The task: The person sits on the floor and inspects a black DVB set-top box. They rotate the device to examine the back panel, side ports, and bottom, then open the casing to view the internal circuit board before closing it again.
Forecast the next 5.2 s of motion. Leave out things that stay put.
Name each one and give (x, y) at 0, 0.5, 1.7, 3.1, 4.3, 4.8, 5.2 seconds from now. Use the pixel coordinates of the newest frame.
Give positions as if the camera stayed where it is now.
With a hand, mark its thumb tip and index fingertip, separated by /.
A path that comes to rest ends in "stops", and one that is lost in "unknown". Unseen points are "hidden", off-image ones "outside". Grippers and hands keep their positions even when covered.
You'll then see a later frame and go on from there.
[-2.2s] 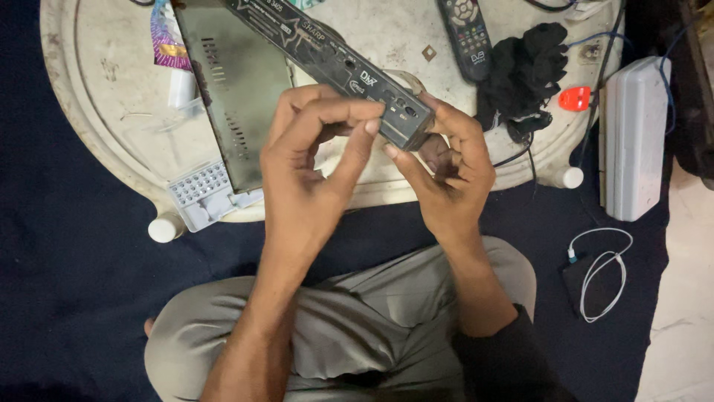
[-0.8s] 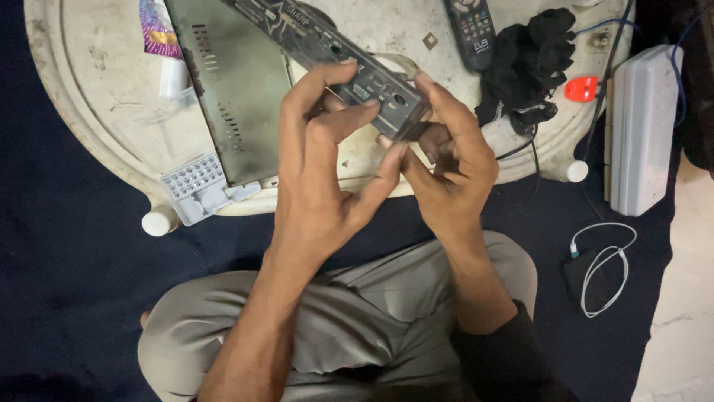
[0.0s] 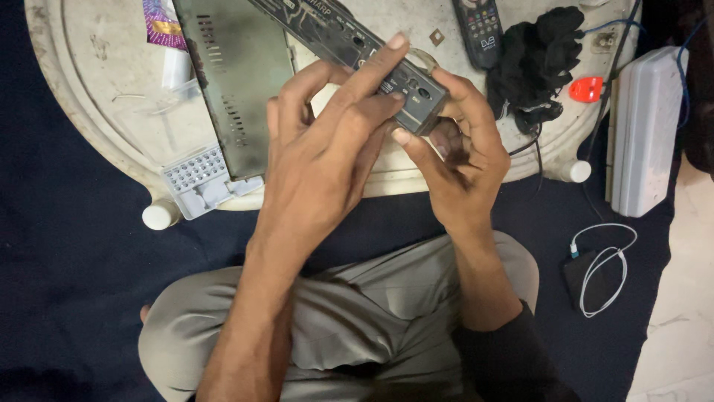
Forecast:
black DVB set-top box: (330, 38) (320, 45) (433, 76) (440, 77) (429, 81) (426, 85) (420, 80)
left hand: (393, 126)/(392, 100) (389, 135)/(390, 109) (272, 96)/(214, 32) (276, 91)/(237, 29) (279, 91)/(234, 33) (277, 91)/(232, 42) (271, 92)/(231, 46)
right hand: (399, 132)/(440, 78) (401, 140)/(438, 89) (572, 134)/(578, 82) (560, 115)/(596, 41) (543, 118)/(585, 44) (545, 115)/(575, 51) (567, 106)/(575, 49)

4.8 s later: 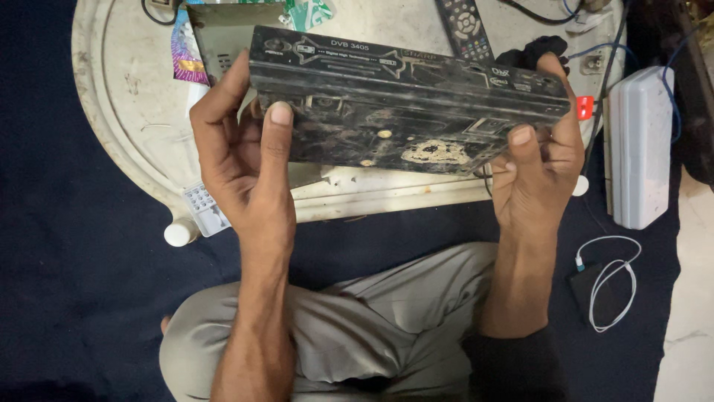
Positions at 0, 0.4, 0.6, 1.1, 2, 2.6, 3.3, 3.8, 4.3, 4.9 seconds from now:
left hand: (281, 111)/(245, 74) (276, 112)/(245, 78) (262, 106)/(244, 82) (255, 99)/(243, 84) (260, 105)/(247, 91) (253, 102)/(244, 90) (275, 100)/(258, 87) (290, 93)/(272, 72) (300, 91)/(287, 75) (290, 95)/(281, 86)
right hand: (517, 127)/(541, 72) (536, 120)/(542, 71) (526, 118)/(536, 71) (528, 118)/(539, 70) (515, 128)/(562, 77) (529, 125)/(552, 96) (529, 117)/(555, 83) (512, 104)/(542, 64) (491, 106)/(516, 66) (480, 111)/(507, 71)

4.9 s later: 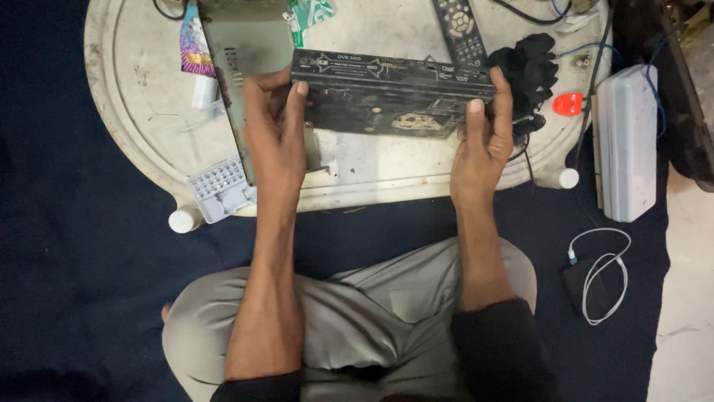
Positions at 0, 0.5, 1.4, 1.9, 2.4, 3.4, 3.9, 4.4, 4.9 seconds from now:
left hand: (299, 87)/(290, 79) (302, 87)/(288, 70) (320, 96)/(313, 79) (321, 100)/(313, 86) (323, 102)/(315, 88) (328, 112)/(318, 94) (329, 118)/(318, 100) (331, 117)/(316, 95) (310, 123)/(299, 84)
right hand: (472, 104)/(496, 68) (472, 110)/(489, 81) (465, 112)/(483, 88) (451, 108)/(464, 95) (422, 113)/(431, 103) (373, 118)/(389, 75) (384, 125)/(401, 87) stops

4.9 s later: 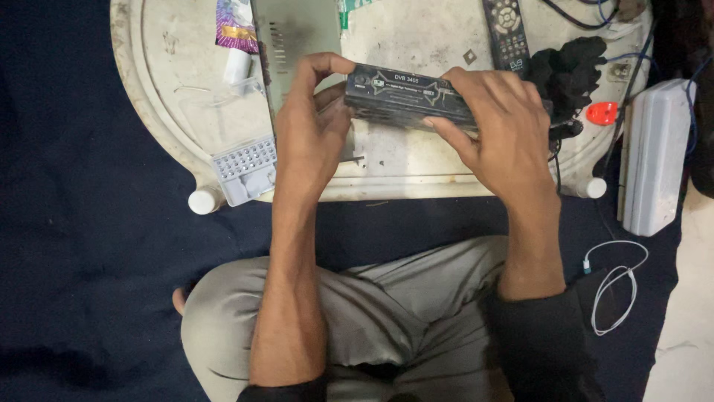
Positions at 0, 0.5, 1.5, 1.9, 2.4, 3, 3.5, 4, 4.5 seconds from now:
left hand: (347, 109)/(342, 66) (340, 109)/(342, 84) (353, 85)/(342, 85) (354, 83)/(343, 81) (351, 83)/(342, 81) (354, 79)/(344, 70) (351, 82)/(343, 73) (379, 100)/(351, 58) (380, 99)/(349, 57)
right hand: (426, 124)/(454, 83) (427, 121)/(454, 84) (558, 115)/(538, 110) (549, 111)/(524, 120) (542, 111)/(518, 120) (541, 108)/(520, 120) (540, 109)/(522, 116) (546, 105)/(525, 123) (549, 104)/(527, 123)

